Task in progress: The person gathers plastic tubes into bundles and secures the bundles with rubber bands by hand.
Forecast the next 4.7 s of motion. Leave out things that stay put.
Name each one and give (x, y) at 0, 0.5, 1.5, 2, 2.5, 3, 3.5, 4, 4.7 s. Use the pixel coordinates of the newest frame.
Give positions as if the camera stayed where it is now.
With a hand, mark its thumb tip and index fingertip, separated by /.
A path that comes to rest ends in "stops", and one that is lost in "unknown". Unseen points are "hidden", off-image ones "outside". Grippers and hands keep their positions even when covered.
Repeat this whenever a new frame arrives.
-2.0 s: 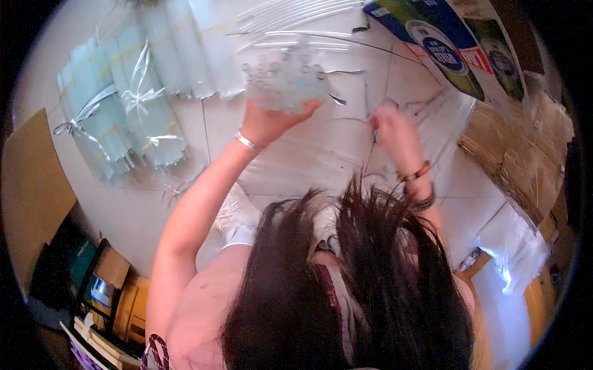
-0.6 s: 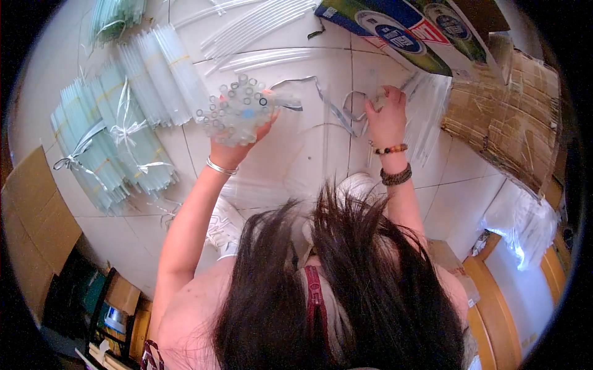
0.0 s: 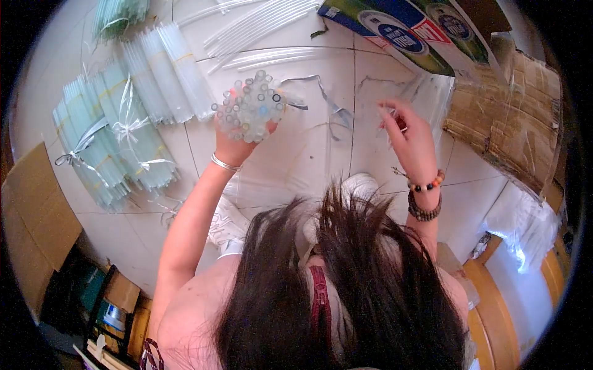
large bundle of clear plastic tubes: (250, 108) (255, 112) (267, 112) (278, 133) (281, 131) (281, 130) (282, 131) (293, 140) (288, 141)
pair of clear plastic tubes: (391, 120) (378, 171) hidden hidden hidden hidden hidden hidden hidden
left hand: (275, 119)/(262, 90) (276, 122)/(267, 94) (275, 116)/(270, 94) (280, 123)/(270, 101) (282, 123)/(268, 101) (275, 118)/(271, 101) (277, 120)/(272, 100) (282, 125)/(271, 97) (278, 126)/(268, 105)
right hand: (383, 117)/(383, 115) (355, 168)/(351, 152) (342, 93)/(355, 86) (312, 121)/(301, 97) (310, 123)/(292, 101) (312, 123)/(293, 103) (310, 124)/(292, 104) (264, 141)/(226, 148) (253, 131)/(220, 129)

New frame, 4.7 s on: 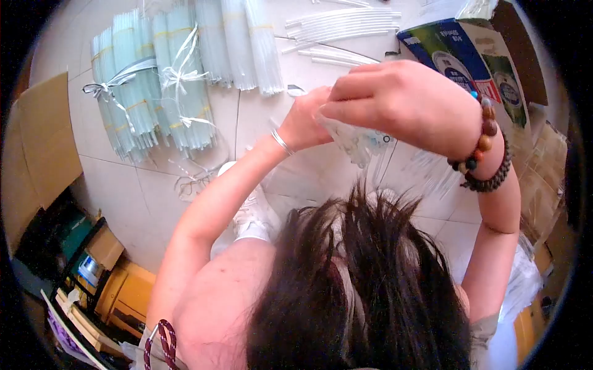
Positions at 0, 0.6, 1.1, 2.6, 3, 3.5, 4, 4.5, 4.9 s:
large bundle of clear plastic tubes: (357, 141) (359, 141) (356, 137) (358, 137) (357, 137) (330, 123) (359, 140) (351, 157) (349, 157)
small bunch of clear plastic tubes: hidden (371, 54) (336, 40) (337, 46) (332, 50) (332, 50) (332, 50) hidden hidden
few long clear plastic tubes: hidden hidden hidden hidden hidden hidden (433, 133) (350, 40) (355, 38)
left hand: (352, 125)/(348, 103) (344, 129)/(345, 104) (342, 128)/(347, 106) (345, 122)/(348, 105) (344, 122)/(349, 106) (345, 133)/(346, 110) (345, 127)/(350, 109) (347, 139)/(351, 120) (347, 141)/(352, 120)
right hand: (367, 123)/(336, 109) (529, 145)/(511, 66) (401, 48)/(397, 45) (390, 53)/(390, 56) (388, 50)/(388, 43) (341, 147)/(338, 133) (549, 114)/(538, 89) (403, 50)/(396, 49) (375, 93)/(361, 76)

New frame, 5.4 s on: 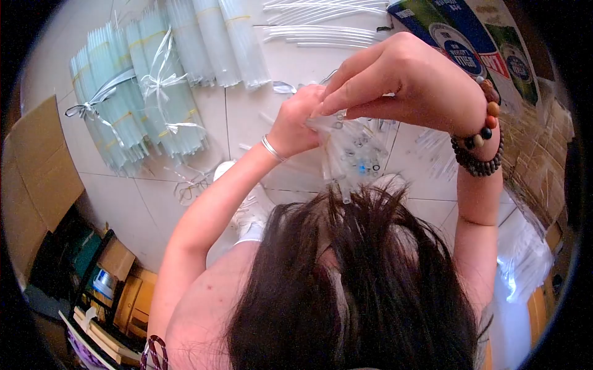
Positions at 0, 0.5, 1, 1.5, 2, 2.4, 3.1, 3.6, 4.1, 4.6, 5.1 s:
large bundle of clear plastic tubes: (350, 151) (351, 153) (349, 144) (348, 152) (353, 151) (356, 149) (355, 134) (350, 134) (350, 134) (359, 104) (355, 130)
few long clear plastic tubes: hidden hidden outside (332, 17) hidden hidden hidden hidden hidden hidden hidden
pair of clear plastic tubes: hidden hidden hidden hidden hidden hidden (519, 118) (317, 167) hidden hidden hidden
left hand: (328, 126)/(338, 96) (333, 127)/(335, 100) (343, 128)/(343, 107) (341, 126)/(343, 107) (335, 126)/(339, 95) (337, 127)/(342, 98) (344, 113)/(346, 95) (347, 114)/(346, 96) (349, 116)/(345, 95) (369, 111)/(351, 76) (368, 129)/(374, 92)
right hand: (357, 118)/(330, 107) (349, 123)/(328, 120) unknown

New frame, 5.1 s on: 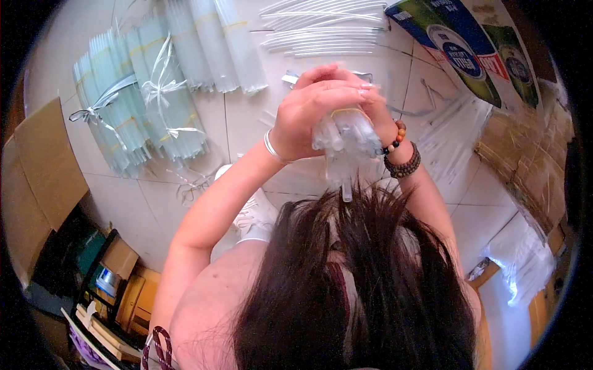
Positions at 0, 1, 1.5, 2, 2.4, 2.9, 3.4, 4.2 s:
large bundle of clear plastic tubes: (347, 137) (348, 111) (355, 120) (362, 129) (361, 133) (344, 127) (350, 114) (337, 111)
left hand: (360, 136)/(363, 100) (367, 130)/(369, 94) (363, 100)/(357, 107) (366, 129)/(370, 107) (360, 125)/(366, 100) (356, 126)/(361, 99) (361, 119)/(362, 87) (352, 108)/(357, 81)
right hand: (327, 127)/(320, 91) (353, 144)/(340, 127) (313, 151)/(314, 128) (483, 214)/(531, 141) (449, 117)/(442, 78) (399, 29)/(390, 23) (409, 39)/(401, 21) (335, 145)/(334, 128)

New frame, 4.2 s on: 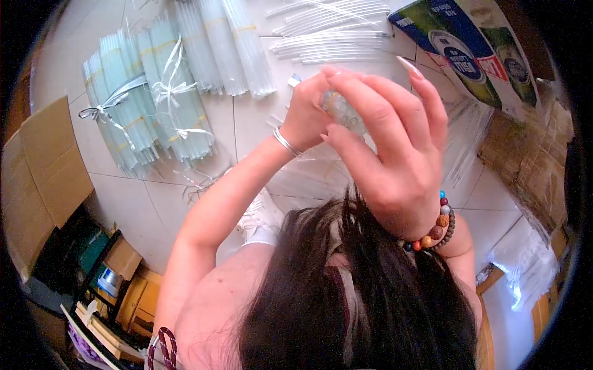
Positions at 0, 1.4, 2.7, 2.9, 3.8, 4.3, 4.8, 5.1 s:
large bundle of clear plastic tubes: (343, 113) (351, 125) (339, 120) (333, 117) (327, 107) (324, 107) (320, 109) (319, 107)
clear plastic tube with yellowish tip: hidden hidden hidden hidden (451, 67) (348, 57) (481, 150) (440, 128)
left hand: (358, 110)/(362, 85) (358, 114)/(366, 94) (353, 111)/(360, 88) (348, 109)/(354, 86) (344, 100)/(351, 82) stops
right hand: (342, 142)/(341, 125) (408, 46)/(398, 40) (390, 123)/(380, 102) (382, 116)/(376, 96) (557, 144)/(560, 120) (463, 79)/(451, 66) (554, 148)/(551, 142) (464, 103)/(460, 94)

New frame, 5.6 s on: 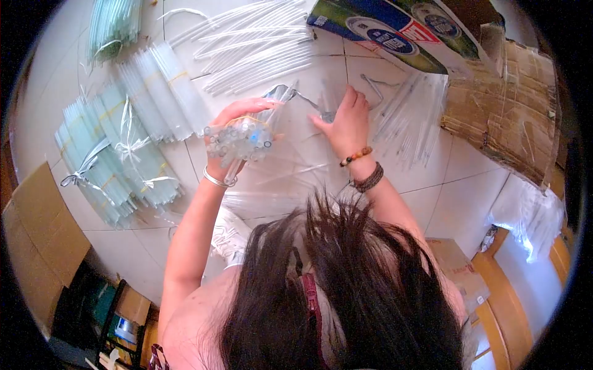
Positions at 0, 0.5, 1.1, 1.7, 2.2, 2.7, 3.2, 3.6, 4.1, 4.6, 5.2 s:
large bundle of clear plastic tubes: (241, 141) (246, 143) (252, 139) (255, 138) (254, 137) (255, 139) (259, 141) (269, 153) stops
handful of clear plastic tubes: hidden hidden hidden hidden hidden hidden hidden (309, 77) (301, 128) (359, 137) (344, 159)
left hand: (275, 137)/(266, 108) (259, 126)/(267, 109) (267, 128)/(269, 109) (267, 127)/(268, 109) (267, 128)/(268, 109) (268, 128)/(270, 110) (268, 128)/(268, 110) (277, 139)/(277, 119) stops
right hand: (318, 113)/(347, 87) (345, 113)/(353, 95) (343, 117)/(359, 97) (289, 190)/(288, 178) (338, 118)/(356, 111) (341, 118)/(357, 105) (350, 90)/(347, 79) (308, 67)/(304, 61) (301, 100)/(290, 86) (324, 120)/(315, 108) (323, 123)/(311, 120)

